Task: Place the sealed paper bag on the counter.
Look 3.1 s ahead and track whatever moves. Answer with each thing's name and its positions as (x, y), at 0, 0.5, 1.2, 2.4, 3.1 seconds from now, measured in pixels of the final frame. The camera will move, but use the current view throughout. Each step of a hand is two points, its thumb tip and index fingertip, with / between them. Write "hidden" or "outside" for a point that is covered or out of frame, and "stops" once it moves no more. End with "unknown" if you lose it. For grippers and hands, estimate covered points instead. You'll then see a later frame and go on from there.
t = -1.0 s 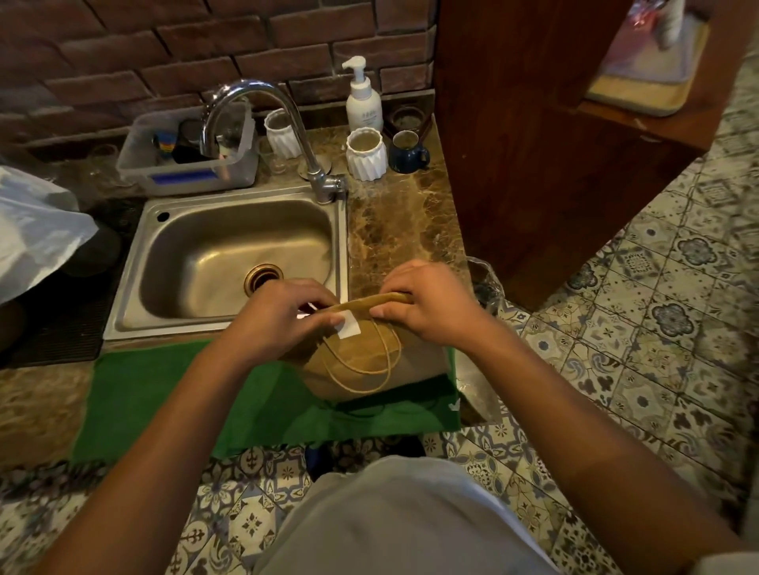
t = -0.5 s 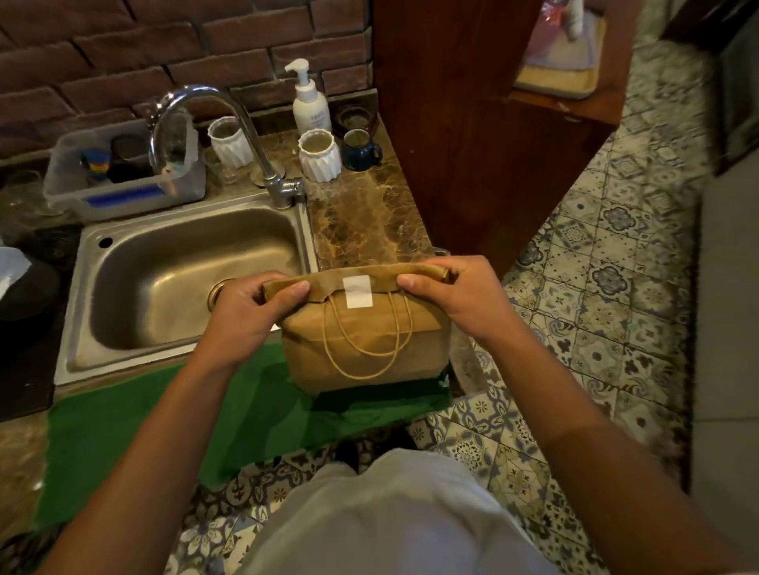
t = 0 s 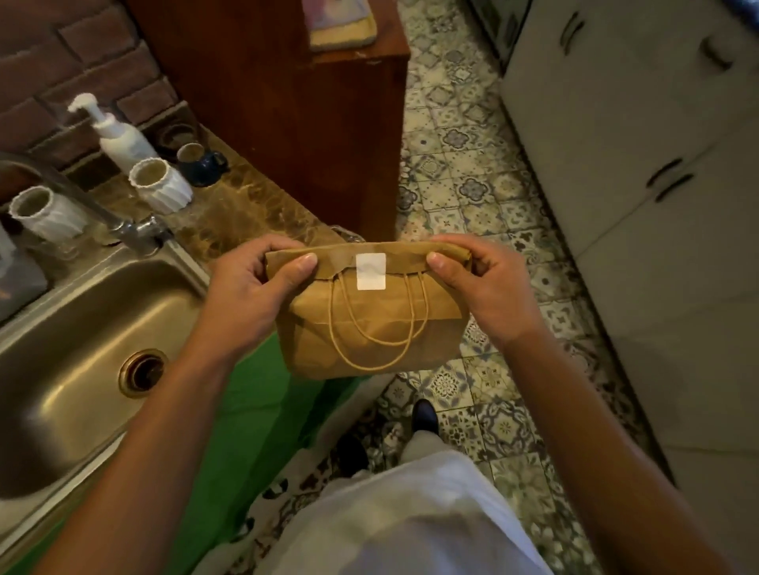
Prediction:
brown paper bag with white sticker: (372, 311) (694, 355) outside outside outside
left hand: (312, 260)/(315, 256) (647, 268)/(650, 268) outside outside outside
right hand: (431, 256)/(426, 237) outside outside outside outside

